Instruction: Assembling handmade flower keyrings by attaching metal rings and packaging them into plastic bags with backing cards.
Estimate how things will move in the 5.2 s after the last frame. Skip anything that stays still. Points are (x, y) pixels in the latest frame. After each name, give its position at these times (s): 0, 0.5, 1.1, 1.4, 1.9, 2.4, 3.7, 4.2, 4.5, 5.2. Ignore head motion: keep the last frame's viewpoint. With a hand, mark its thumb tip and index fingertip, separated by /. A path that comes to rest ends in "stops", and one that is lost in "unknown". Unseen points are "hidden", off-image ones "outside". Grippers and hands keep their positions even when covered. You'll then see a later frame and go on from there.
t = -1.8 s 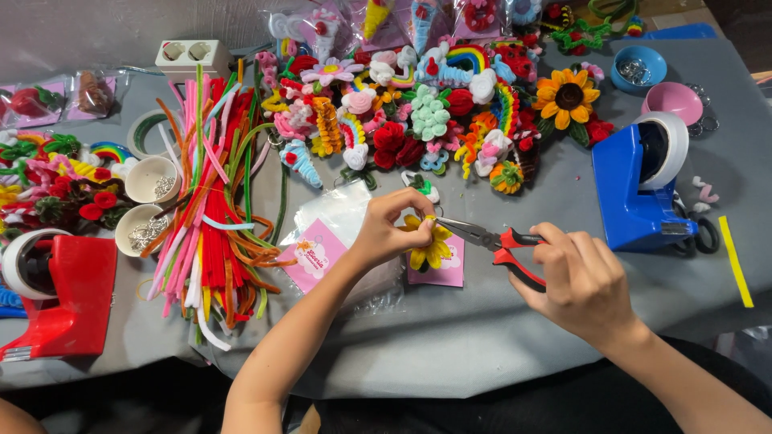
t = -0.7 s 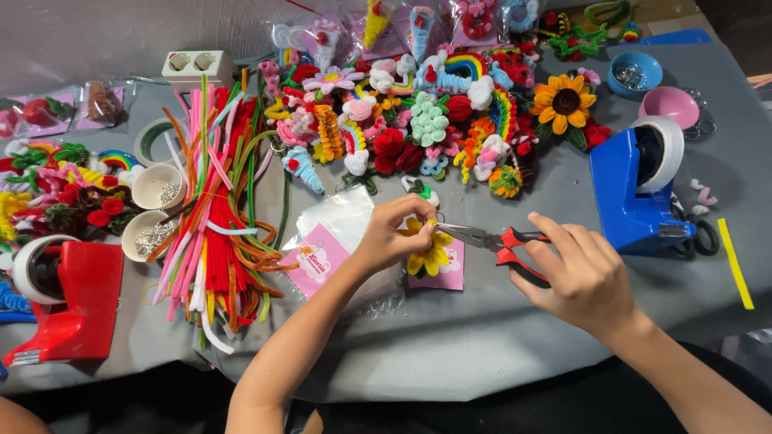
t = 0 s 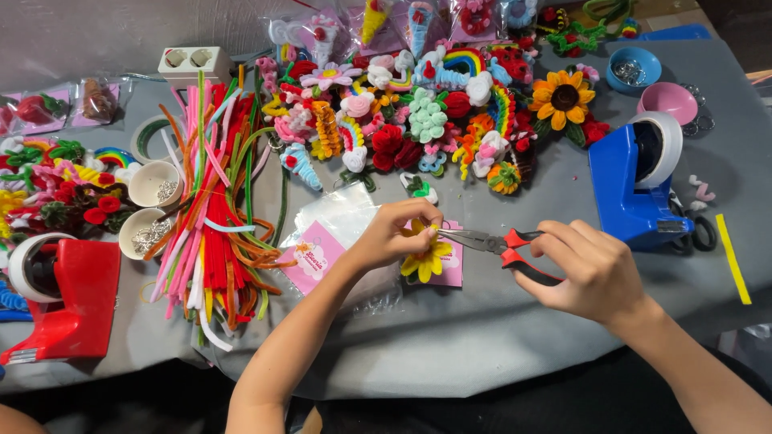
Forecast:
red and black needle-nose pliers: (505, 247) (507, 236) (540, 243) (550, 242) stops
yellow pipe-cleaner flower keyring: (423, 252) (421, 249) (429, 237) (431, 241) (437, 256) (522, 209) (509, 215) (507, 210) (499, 204) (468, 106)
clear plastic bag with pink backing card: (312, 256) (312, 256) (312, 256) (312, 256) (312, 256) (312, 256) (308, 269) (309, 261) (319, 198) (393, 164)
left hand: (429, 233)/(433, 236) (435, 225)/(432, 232) (437, 221)/(438, 214) (444, 228)/(447, 212) (450, 242)/(457, 225) (424, 185)/(427, 157) (329, 243)/(310, 230) (306, 221)/(303, 209) (302, 183)/(301, 171) (380, 134)/(370, 120)
right hand: (517, 262)/(543, 258) (524, 256)/(546, 244) (543, 266)/(557, 237) (484, 235)/(476, 230) (458, 238)/(457, 243) (533, 182)/(535, 187) (510, 196)/(498, 188) (497, 220)/(490, 195) (498, 211)/(494, 191) (476, 95)/(473, 84)

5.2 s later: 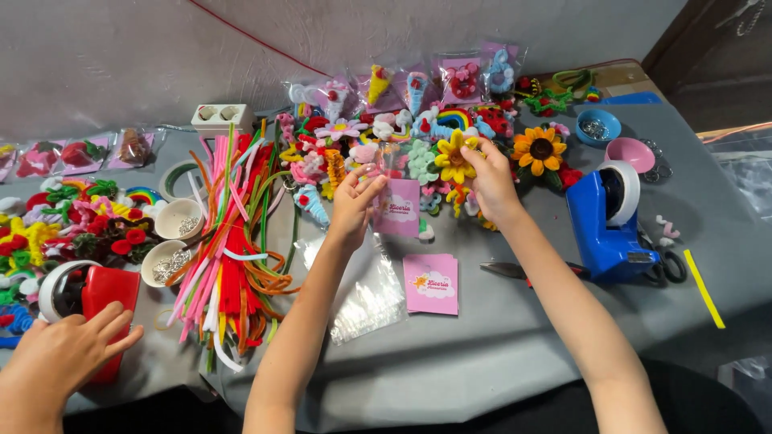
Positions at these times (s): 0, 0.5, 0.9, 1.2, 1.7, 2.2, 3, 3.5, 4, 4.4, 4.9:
yellow pipe-cleaner flower keyring: (458, 157) (413, 177) (398, 182) (395, 175) (404, 181) (460, 146) (433, 177) (433, 182) (424, 189) stops
clear plastic bag with pink backing card: (394, 203) (423, 213) (409, 213) (410, 214) (413, 224) (394, 205) (392, 189) (393, 194) stops
left hand: (383, 178)/(374, 167) (409, 205)/(415, 199) (393, 193)/(397, 186) (390, 194)/(393, 184) (398, 201)/(401, 190) (394, 195)/(382, 182) (390, 196)/(390, 187) (399, 204)/(399, 192) (404, 209)/(402, 197) (406, 206)/(405, 189) (407, 209)/(405, 191)
right hand: (465, 147)/(462, 139) (423, 165)/(425, 147) (424, 185)/(429, 179) (430, 179)/(432, 170) (420, 191)/(419, 177) (476, 151)/(482, 146) (448, 170)/(454, 165) (447, 172)/(450, 165) (436, 178)/(439, 173) (447, 176)/(447, 167) (443, 179)/(444, 169)

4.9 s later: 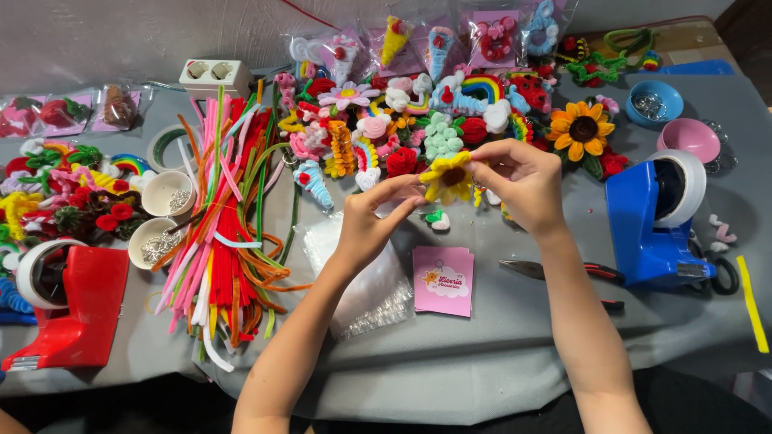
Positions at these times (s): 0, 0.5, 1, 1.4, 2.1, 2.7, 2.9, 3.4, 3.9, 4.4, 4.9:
yellow pipe-cleaner flower keyring: (450, 176) (440, 178) (438, 193) (442, 194) (430, 218) (431, 221) (433, 229) (426, 251) (424, 252) (427, 255) (425, 249)
clear plastic bag with pink backing card: (408, 198) (409, 202) (414, 219) (417, 229) (411, 250) (421, 251) stops
left hand: (424, 199)/(423, 178) (423, 203)/(423, 173) (413, 187)/(429, 174) (428, 228)/(437, 185) (420, 201)/(437, 188) (436, 241)/(440, 190) (433, 227)/(439, 188) (438, 228)/(448, 199) (427, 228)/(435, 201) (428, 231)/(438, 202) (431, 229)/(440, 192)
right hand: (469, 165)/(471, 153) (458, 166)/(461, 154) (451, 179)/(455, 167) (456, 178)/(462, 167) (441, 203)/(439, 192) (439, 204)/(439, 191) (442, 208)/(439, 205) (442, 235)/(431, 225) (449, 238)/(443, 221) (448, 233)/(459, 227) (444, 219)/(449, 224)

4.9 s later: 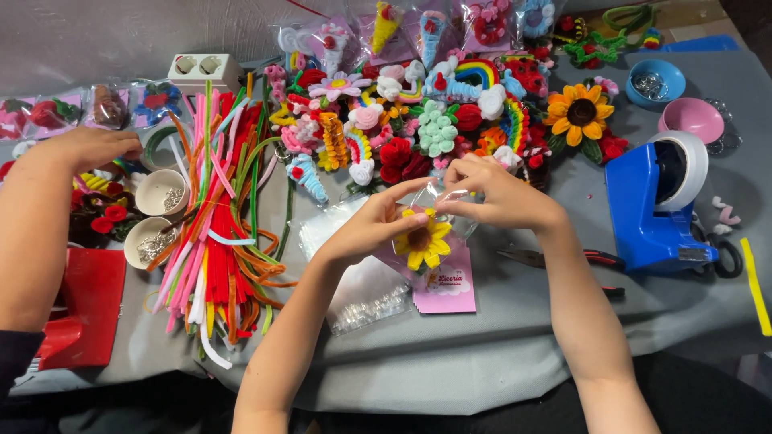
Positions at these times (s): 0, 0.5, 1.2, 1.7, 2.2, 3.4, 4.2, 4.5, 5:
yellow pipe-cleaner flower keyring: (420, 239) (423, 231) (414, 209) (405, 197) (408, 194) (411, 198) stops
clear plastic bag with pink backing card: (417, 245) (418, 234) (410, 212) (406, 198) (410, 196) (411, 199) (414, 193) stops
left hand: (425, 218)/(433, 180) (427, 210)/(434, 164) (403, 180)/(409, 140) (392, 171)/(408, 157) (391, 168)/(405, 150) (379, 164)/(366, 148) (386, 173)/(391, 154) (395, 170)/(396, 164) (389, 166)/(380, 146)
right hand: (437, 207)/(444, 212) (438, 205)/(443, 195) (447, 157)/(443, 156) (434, 188)/(445, 122) (434, 162)/(436, 138) (435, 167)/(431, 153) (439, 162)/(437, 151) (440, 168)/(437, 161) (426, 190)/(429, 167)

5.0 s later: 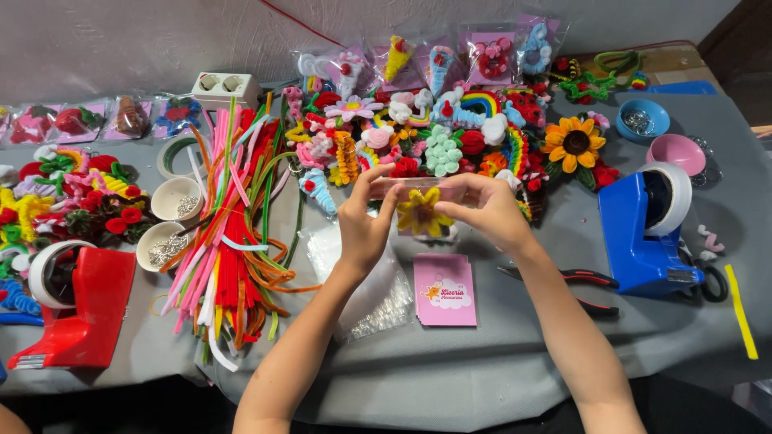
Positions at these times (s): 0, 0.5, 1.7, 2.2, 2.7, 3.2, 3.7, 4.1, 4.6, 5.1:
yellow pipe-cleaner flower keyring: (423, 212) (440, 178) (429, 165) (430, 164) (431, 164) (427, 163) (426, 165) (427, 164) (434, 170) (435, 172)
clear plastic bag with pink backing card: (423, 209) (438, 178) (426, 170) (427, 169) (428, 171) (426, 170) (425, 171) (426, 171) (432, 176) (432, 178)
left hand: (401, 185)/(394, 165) (414, 198)/(408, 169) (413, 200)/(391, 147) (415, 204)/(396, 151) (417, 203)/(401, 152) (415, 202)/(399, 151) (414, 201)/(399, 153) (415, 202)/(399, 153) (421, 205)/(406, 158) (422, 208)/(408, 160)
right hand: (434, 209)/(437, 187) (431, 206)/(422, 205) (546, 171)/(553, 158) (680, 261)/(677, 263) (683, 264)/(675, 265) (696, 275)/(689, 291) (693, 277)/(682, 292) (684, 284)/(675, 291) stops

